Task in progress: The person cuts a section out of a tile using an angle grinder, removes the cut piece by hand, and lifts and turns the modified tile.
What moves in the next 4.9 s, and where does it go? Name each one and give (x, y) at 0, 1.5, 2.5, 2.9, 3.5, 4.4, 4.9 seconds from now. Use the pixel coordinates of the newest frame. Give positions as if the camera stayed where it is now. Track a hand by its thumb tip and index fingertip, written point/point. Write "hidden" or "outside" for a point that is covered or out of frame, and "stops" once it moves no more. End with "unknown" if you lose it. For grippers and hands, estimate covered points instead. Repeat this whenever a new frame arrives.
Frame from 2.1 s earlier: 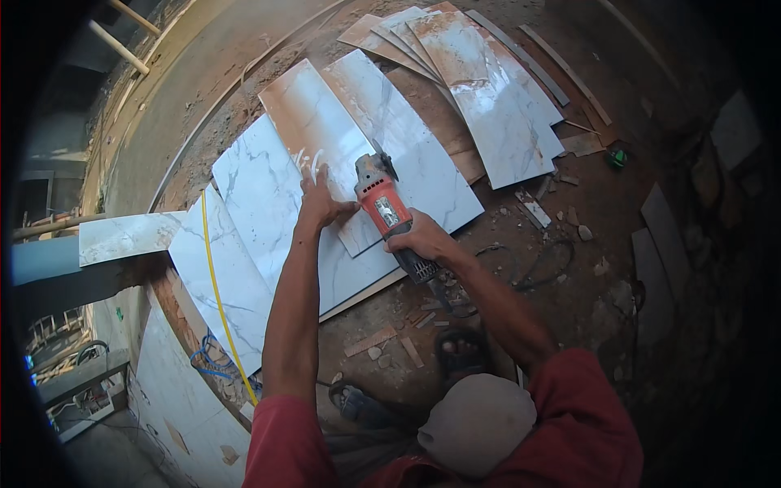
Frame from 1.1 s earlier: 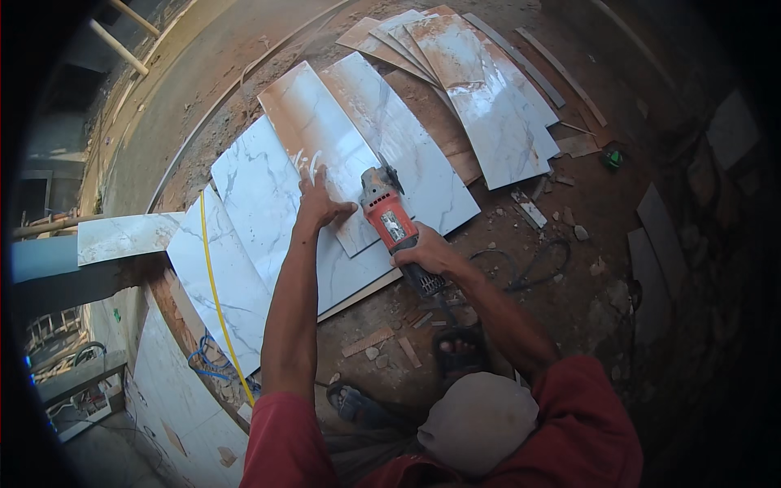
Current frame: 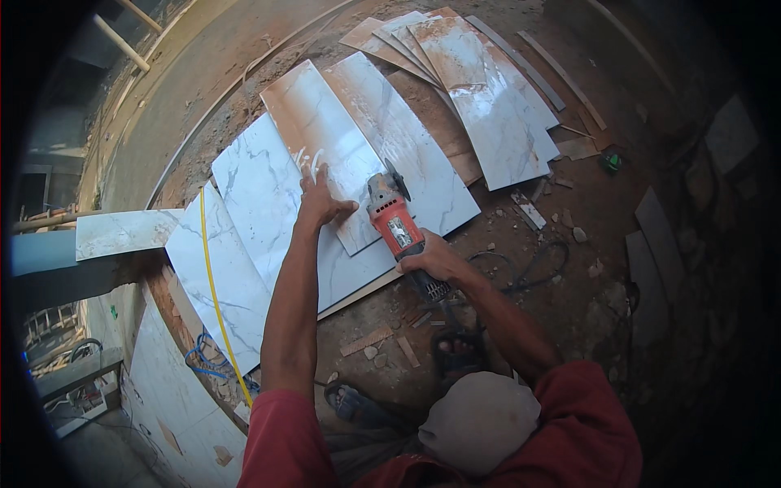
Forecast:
red angle grinder: (400, 232) (475, 219) (515, 235) (483, 227) (407, 227) (398, 230) (399, 233)
narrow dusty marble tile: (321, 152) (321, 152) (314, 171) (312, 172) (319, 167) stops
left hand: (356, 209)/(321, 164) (370, 199)/(336, 165) (341, 200)/(312, 184) (354, 216)/(323, 200) (362, 231)/(344, 219) (406, 223)/(403, 222) (406, 224)/(403, 223)
right hand: (400, 269)/(408, 244) (468, 266)/(467, 237) (508, 276)/(504, 258) (479, 267)/(478, 236) (411, 266)/(417, 232) (401, 268)/(407, 240) (402, 268)/(409, 242)

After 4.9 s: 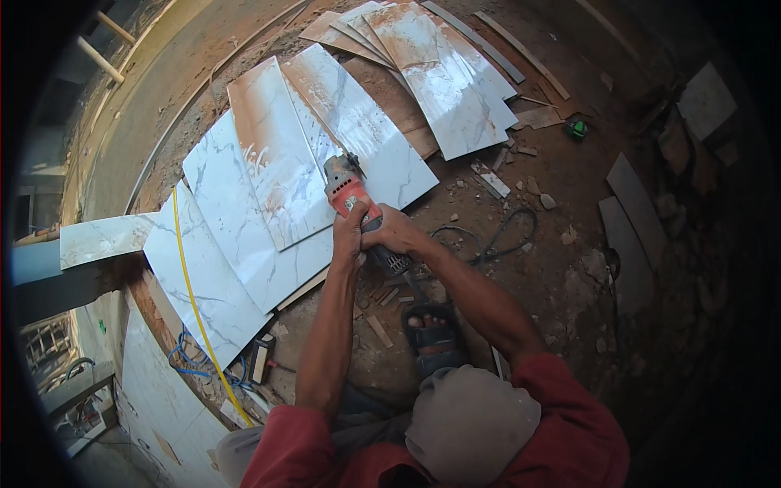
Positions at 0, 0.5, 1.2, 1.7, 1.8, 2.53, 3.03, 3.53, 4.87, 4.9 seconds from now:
red angle grinder: (359, 210) (359, 211) (358, 212) (373, 199) (402, 198) (476, 199) (439, 200) (446, 199) (442, 183) (445, 182)
narrow dusty marble tile: (278, 151) (278, 151) (278, 151) (278, 151) (278, 151) (253, 158) (258, 159) (266, 167) (195, 288) (195, 291)
left hand: (364, 200)/(362, 200) (364, 199)/(363, 202) (365, 201)/(365, 204) (364, 193)/(366, 190) (360, 200)/(328, 186) (304, 197)/(271, 180) (295, 194)/(242, 189) (255, 200)/(250, 206) (219, 294)/(215, 294) (223, 283)/(220, 280)
right hand: (362, 243)/(371, 220) (364, 243)/(372, 222) (365, 246)/(373, 225) (376, 241)/(379, 209) (401, 241)/(404, 204) (470, 242)/(471, 211) (438, 242)/(439, 209) (444, 248)/(446, 201) (445, 223)/(445, 200) (443, 222)/(443, 201)

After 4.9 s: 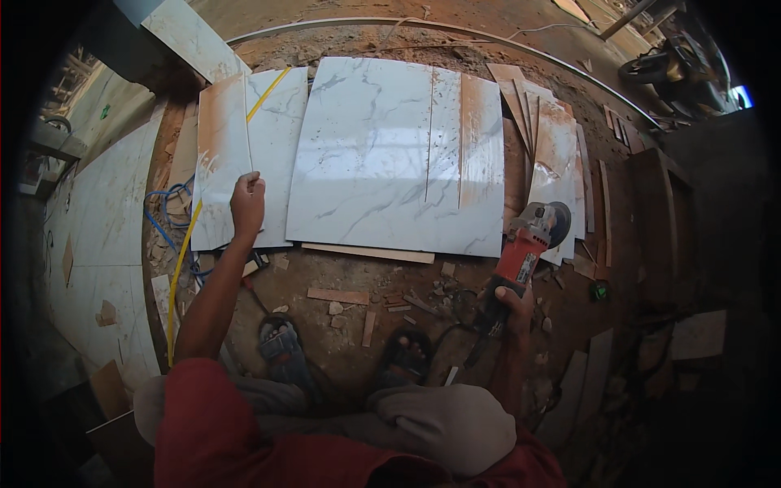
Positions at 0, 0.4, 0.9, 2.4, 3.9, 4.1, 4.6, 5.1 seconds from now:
red angle grinder: (519, 264) (526, 269) (540, 279) (495, 241) (363, 233) (365, 235) stops
large square marble tile: (395, 154) (395, 154) (386, 156) (364, 152) (369, 142) stops
left hand: (260, 180)/(257, 174) (448, 249)/(456, 255) (428, 248)/(433, 254) (354, 244)/(363, 252) (352, 220)/(358, 219) (355, 222)/(362, 221) (363, 224)/(366, 221) (362, 223)/(368, 223)
right hand: (502, 289)/(503, 273) (507, 293)/(503, 279) (518, 309)/(518, 292) (485, 277)/(488, 248) (382, 267)/(370, 242) (385, 268)/(372, 242) (388, 268)/(375, 245) (390, 269)/(378, 246)

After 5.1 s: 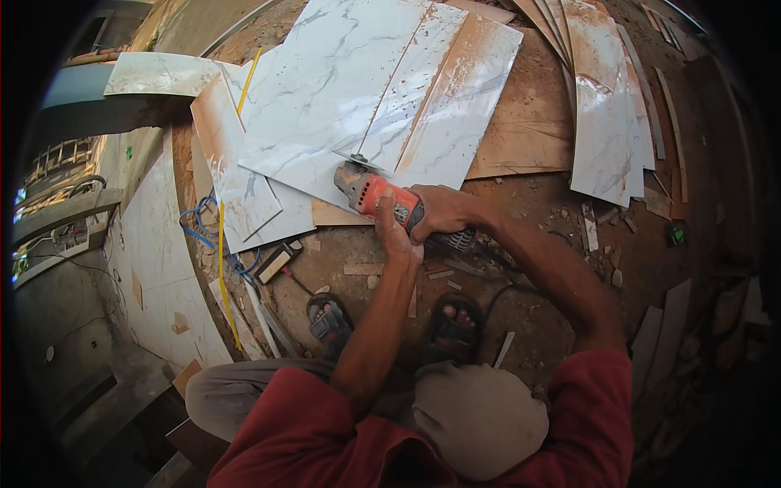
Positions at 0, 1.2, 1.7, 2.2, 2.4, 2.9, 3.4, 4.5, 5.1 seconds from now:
left hand: (383, 192)/(394, 188) (392, 194)/(402, 190) (402, 198)/(413, 195) (401, 197)/(411, 195) (392, 194)/(401, 190) (380, 190)/(390, 186) (397, 198)/(407, 193) stops
right hand: (420, 240)/(409, 212) (427, 244)/(416, 217) (435, 247)/(424, 221) (434, 247)/(424, 220) (425, 243)/(416, 219) (413, 239)/(406, 214) (430, 249)/(420, 222) (424, 241)/(418, 222) (426, 242)/(417, 220)

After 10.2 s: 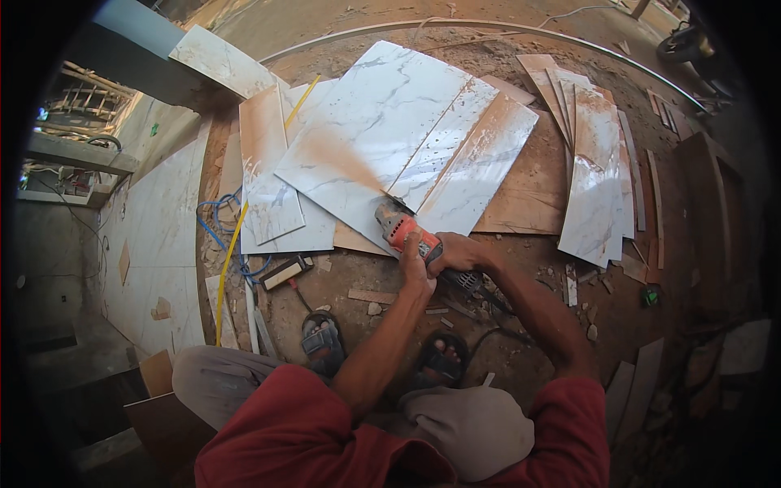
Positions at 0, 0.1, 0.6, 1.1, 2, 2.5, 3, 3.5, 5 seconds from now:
red angle grinder: (416, 242) (415, 241) (482, 237) (577, 282) (574, 282) (560, 251) (564, 275) (565, 279) (560, 288)
large square marble tile: (405, 146) (405, 146) (405, 146) (407, 153) (409, 150) (420, 158) (425, 167) (418, 170) (441, 178)
left hand: (415, 230)/(420, 232) (413, 230)/(419, 232) (482, 243)/(478, 224) (293, 183)/(282, 179) (303, 176)/(286, 155) (319, 219)/(303, 183) (349, 280)/(331, 260) (340, 235)/(345, 236) (371, 259)/(364, 240)
right hand: (434, 275)/(430, 259) (433, 276)/(429, 259) (475, 282)/(477, 245) (560, 302)/(560, 285) (554, 301)/(558, 290) (538, 274)/(546, 261) (538, 300)/(544, 284) (538, 306)/(543, 292) (531, 314)/(546, 286)

